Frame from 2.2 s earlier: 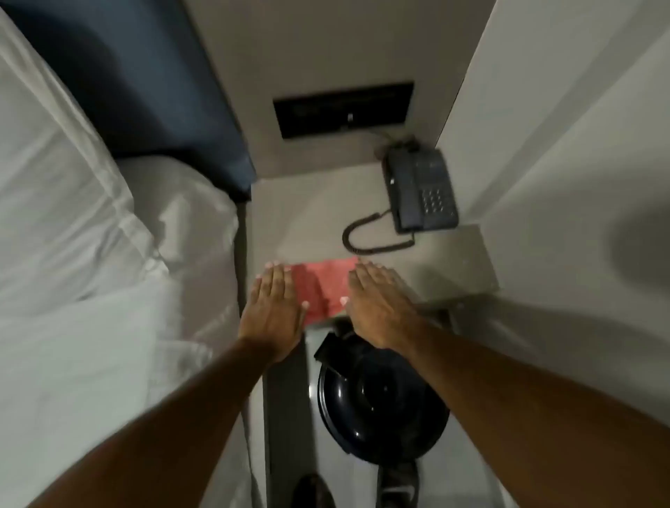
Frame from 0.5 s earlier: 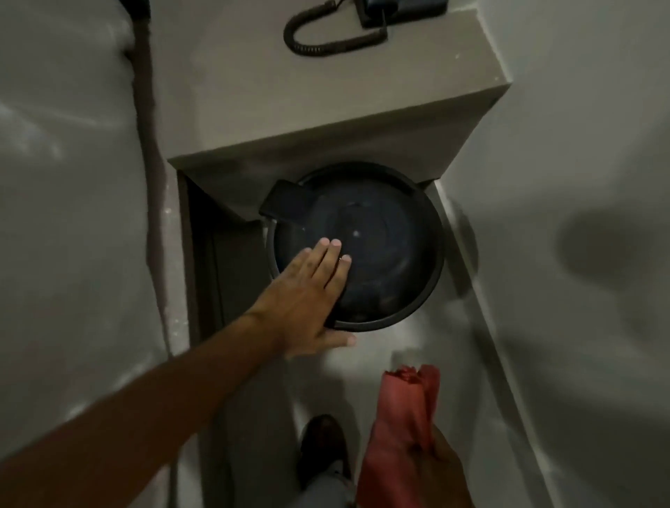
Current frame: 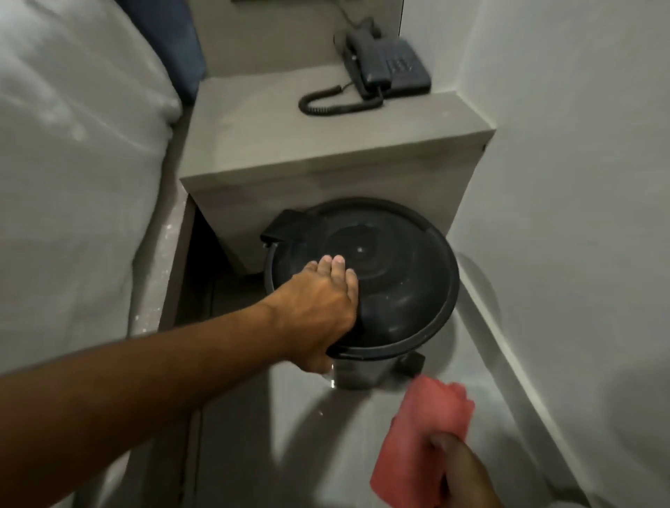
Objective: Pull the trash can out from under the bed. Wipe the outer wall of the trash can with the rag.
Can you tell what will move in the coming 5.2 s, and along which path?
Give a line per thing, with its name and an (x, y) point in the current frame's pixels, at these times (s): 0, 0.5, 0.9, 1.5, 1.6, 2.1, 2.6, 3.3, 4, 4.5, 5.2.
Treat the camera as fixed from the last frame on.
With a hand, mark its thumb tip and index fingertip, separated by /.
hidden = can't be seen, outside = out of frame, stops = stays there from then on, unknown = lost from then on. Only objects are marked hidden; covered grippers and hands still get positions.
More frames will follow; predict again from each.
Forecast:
red rag: hidden hidden (467, 284) (449, 300) (445, 310) (400, 404) (349, 394) (461, 327) (336, 391) (372, 368) (388, 377)
dark pedal trash can: (373, 288) (390, 314) (405, 336) (429, 340) (424, 344) (428, 327) (440, 334) (395, 352) (393, 339) (392, 352) (412, 332)

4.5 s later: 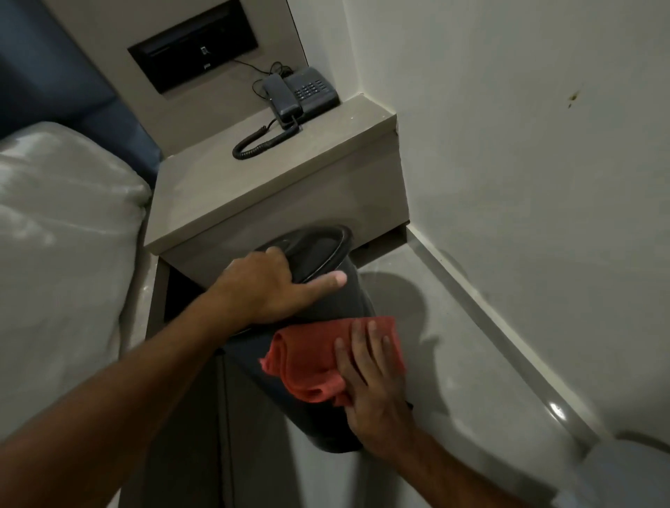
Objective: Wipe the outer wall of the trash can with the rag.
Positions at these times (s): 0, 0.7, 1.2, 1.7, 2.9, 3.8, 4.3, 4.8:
red rag: (328, 358) (343, 362) (407, 315) (351, 306) (395, 354) (416, 296) (340, 343) (420, 282)
dark pedal trash can: (319, 337) (351, 317) (333, 331) (355, 336) (329, 326) (339, 322) (352, 307) (345, 343)
left hand: (343, 282)/(285, 282) (263, 332)/(263, 284) (251, 337)/(260, 262) (274, 335)/(276, 248) (255, 338)/(252, 257) (264, 325)/(264, 252) (273, 319)/(261, 252) (332, 346)/(316, 274)
right hand: (332, 375)/(342, 332) (325, 372)/(338, 329) (399, 330)/(411, 309) (314, 330)/(333, 290) (385, 393)/(397, 324) (402, 317)/(411, 309) (315, 390)/(323, 314) (407, 289)/(393, 291)

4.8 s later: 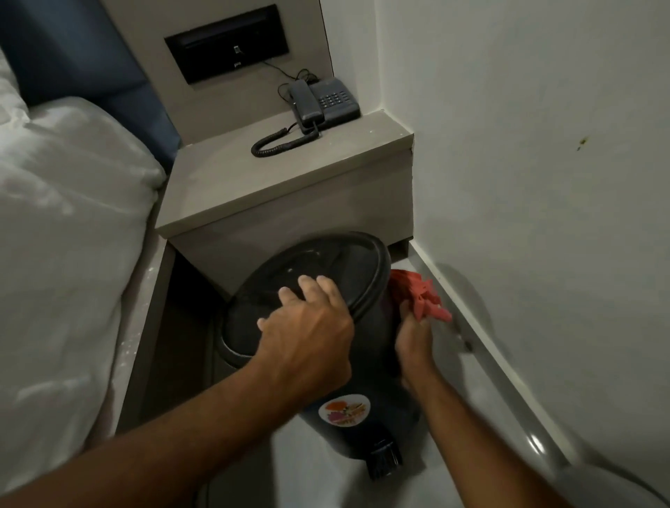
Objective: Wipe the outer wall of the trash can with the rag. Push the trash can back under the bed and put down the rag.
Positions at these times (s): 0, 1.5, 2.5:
red rag: (419, 295) (371, 254) (229, 146)
dark pedal trash can: (340, 346) (303, 293) (303, 293)
left hand: (329, 346)/(322, 274) (237, 486)/(232, 459) (197, 153)/(198, 160)
right hand: (406, 301)/(392, 301) (364, 281)/(346, 285) (273, 137)/(261, 123)

